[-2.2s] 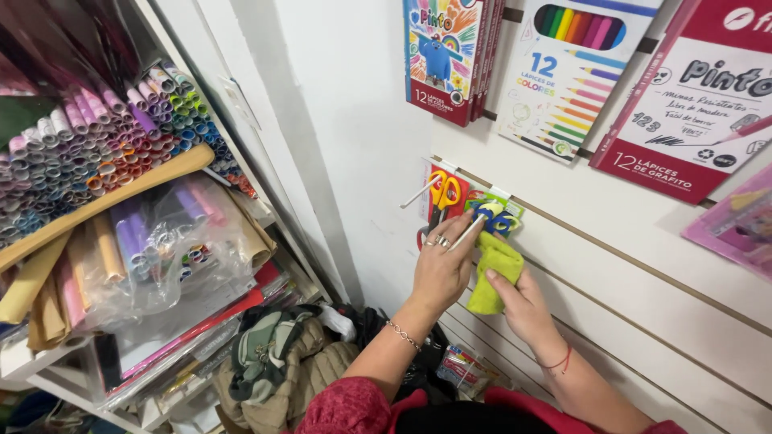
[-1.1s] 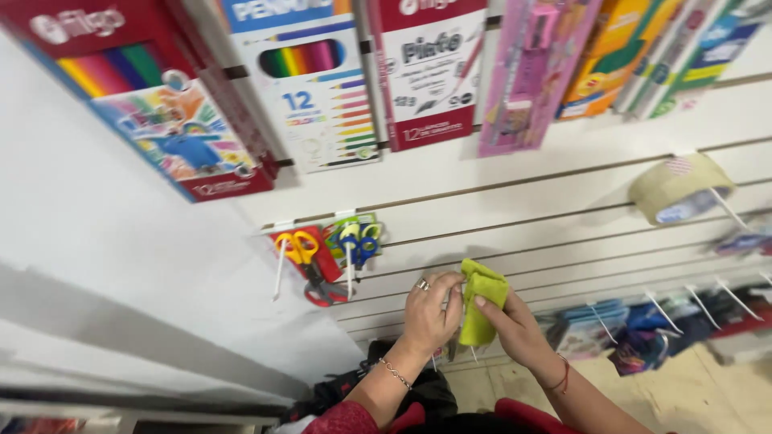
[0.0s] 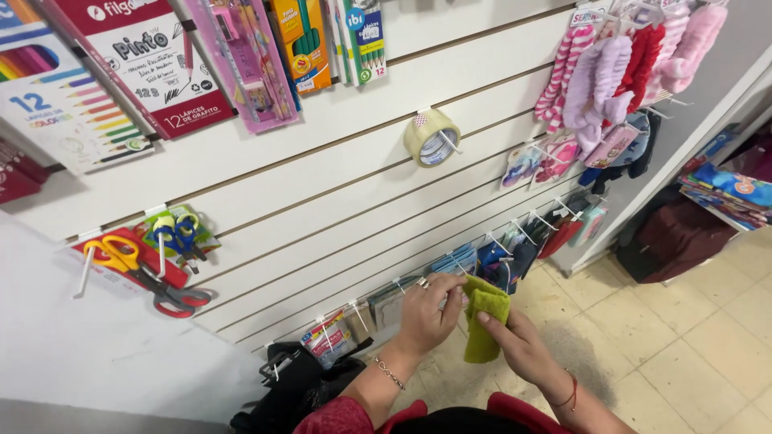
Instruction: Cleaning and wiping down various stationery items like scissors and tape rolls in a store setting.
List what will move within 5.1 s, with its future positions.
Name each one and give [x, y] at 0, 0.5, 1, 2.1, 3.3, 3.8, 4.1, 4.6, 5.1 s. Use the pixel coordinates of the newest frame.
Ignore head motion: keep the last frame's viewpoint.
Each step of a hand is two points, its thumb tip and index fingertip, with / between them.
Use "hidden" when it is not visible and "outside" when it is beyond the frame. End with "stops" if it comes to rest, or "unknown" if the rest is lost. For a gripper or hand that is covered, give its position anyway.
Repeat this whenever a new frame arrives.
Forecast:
lime green cleaning cloth: [485, 318] [519, 348] [530, 357] [485, 372] [484, 334] [503, 289] [486, 233] [486, 187] [473, 162]
left hand: [460, 288]/[462, 279] [501, 311]/[505, 303] [525, 309]/[527, 303] [480, 320]/[482, 307] [452, 294]/[449, 279] [466, 254]/[459, 231] [441, 206]/[433, 178] [440, 171]/[428, 139] [436, 146]/[440, 122]
right hand: [486, 320]/[475, 313] [517, 346]/[502, 333] [528, 352]/[512, 338] [486, 372]/[477, 350] [487, 336]/[471, 315] [501, 294]/[488, 269] [482, 238]/[478, 211] [471, 183]/[477, 162] [455, 161]/[455, 144]

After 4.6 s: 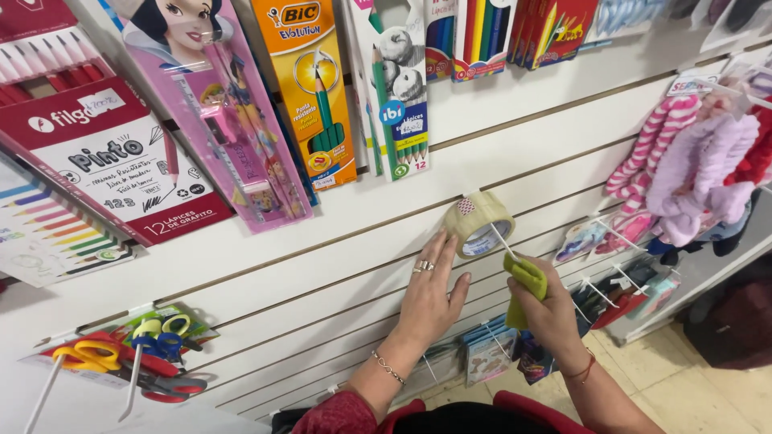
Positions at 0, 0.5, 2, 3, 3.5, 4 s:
lime green cleaning cloth: [525, 287] [510, 259] [502, 301] [353, 378] [244, 417] [219, 386]
left hand: [468, 273]/[457, 235] [466, 246]/[472, 220] [446, 284]/[430, 257] [273, 411]/[257, 392] outside [143, 420]/[128, 395]
right hand: [506, 280]/[515, 255] [487, 254]/[489, 235] [489, 303]/[494, 282] [355, 379]/[333, 352] [244, 424]/[231, 389] [219, 395]/[208, 360]

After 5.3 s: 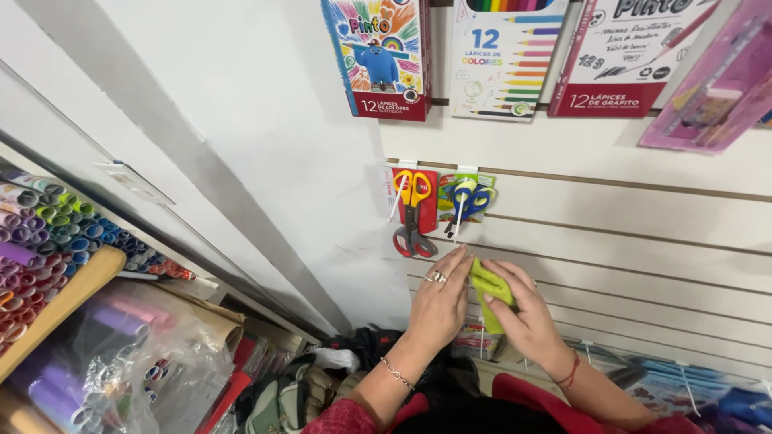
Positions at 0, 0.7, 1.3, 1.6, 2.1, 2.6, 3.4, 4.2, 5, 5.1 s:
lime green cleaning cloth: [491, 293] [538, 321] [672, 333] [708, 339] [626, 339] [594, 346] [679, 423] outside outside outside
left hand: [467, 284]/[472, 256] [504, 314]/[517, 288] [644, 339]/[666, 310] [690, 365]/[709, 330] [634, 381]/[632, 347] [596, 380]/[596, 351] [672, 405]/[698, 389] outside unknown
right hand: [489, 301]/[484, 263] [536, 326]/[538, 288] [671, 341]/[677, 299] [713, 347]/[713, 305] [631, 353]/[615, 312] [599, 355]/[585, 315] outside/[692, 392] outside unknown

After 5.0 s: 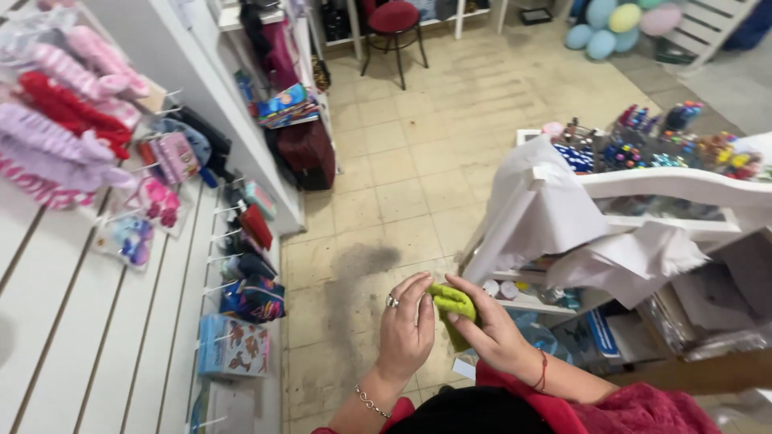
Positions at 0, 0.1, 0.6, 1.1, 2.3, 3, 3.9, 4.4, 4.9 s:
lime green cleaning cloth: [455, 311] [462, 321] [539, 314] outside outside outside [495, 375] outside [286, 419]
white slatwall display hook: hidden hidden hidden hidden hidden outside [485, 392] outside outside
left hand: [429, 300]/[429, 278] [441, 306]/[445, 284] [520, 303]/[532, 284] outside outside [767, 249]/[770, 243] [461, 364]/[468, 380] outside outside
right hand: [455, 319]/[447, 281] [461, 329]/[453, 297] [532, 317]/[529, 284] [771, 322]/[771, 286] outside outside [491, 378]/[462, 353] outside [254, 410]/[264, 413]

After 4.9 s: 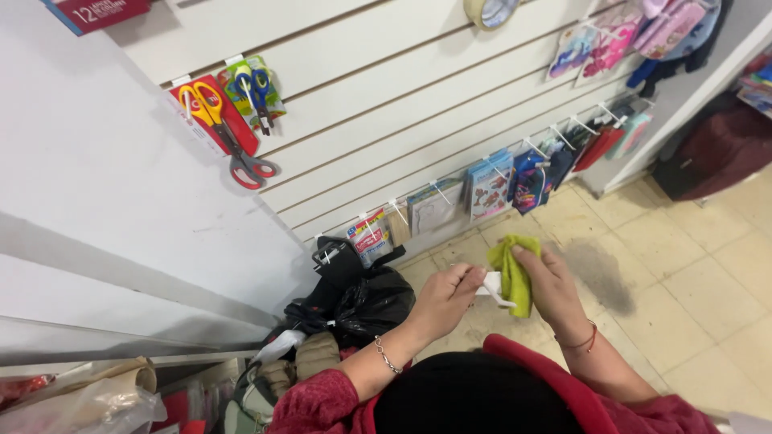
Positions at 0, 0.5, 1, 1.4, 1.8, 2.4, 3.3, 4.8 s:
lime green cleaning cloth: [515, 272] [556, 248] [592, 250] [488, 171] [390, 172] [385, 179] [324, 62] [411, 193]
white slatwall display hook: [493, 289] [564, 234] [533, 237] [435, 181] [381, 161] [364, 150] [307, 41] [313, 59]
left hand: [484, 271]/[479, 295] [530, 215]/[528, 232] [513, 232]/[512, 244] [427, 189]/[435, 186] [375, 172]/[386, 171] [348, 150]/[354, 140] [340, 114]/[335, 97] [393, 185]/[394, 173]
right hand: [513, 243]/[509, 252] [539, 239]/[529, 218] [574, 264]/[579, 254] [489, 161]/[490, 127] [395, 184]/[387, 153] [372, 188]/[370, 145] [312, 58]/[310, 52] [407, 203]/[405, 162]

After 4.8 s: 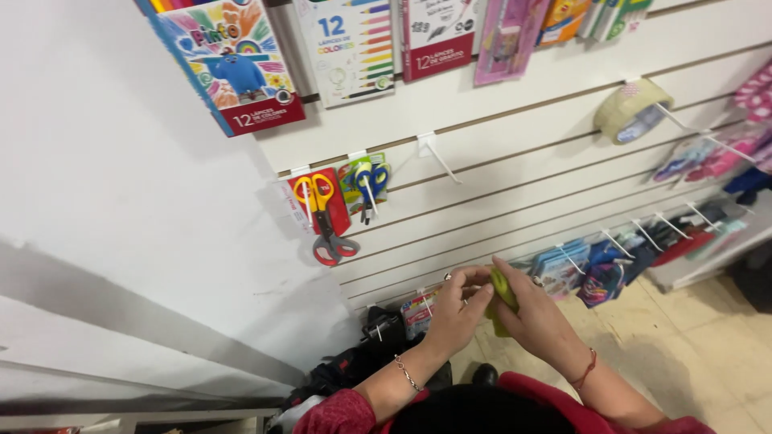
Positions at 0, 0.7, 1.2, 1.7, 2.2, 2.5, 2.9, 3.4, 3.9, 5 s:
lime green cleaning cloth: [502, 297] [536, 337] [434, 324] [418, 271] [458, 150] [424, 154] [450, 197] [455, 187] [473, 229] [476, 315]
left hand: [489, 291]/[488, 274] [526, 320]/[525, 307] [398, 306]/[395, 300] [379, 284]/[376, 275] [398, 252]/[397, 244] [393, 243]/[392, 236] [390, 238]/[389, 231] [396, 235]/[395, 228] [400, 238]/[400, 231] [458, 277]/[461, 268]
right hand: [496, 307]/[498, 262] [533, 343]/[522, 301] [442, 327]/[421, 299] [427, 285]/[408, 263] [466, 159]/[460, 130] [440, 165]/[415, 147] [467, 199]/[434, 188] [463, 184]/[454, 159] [479, 225]/[475, 212] [503, 324]/[474, 306]

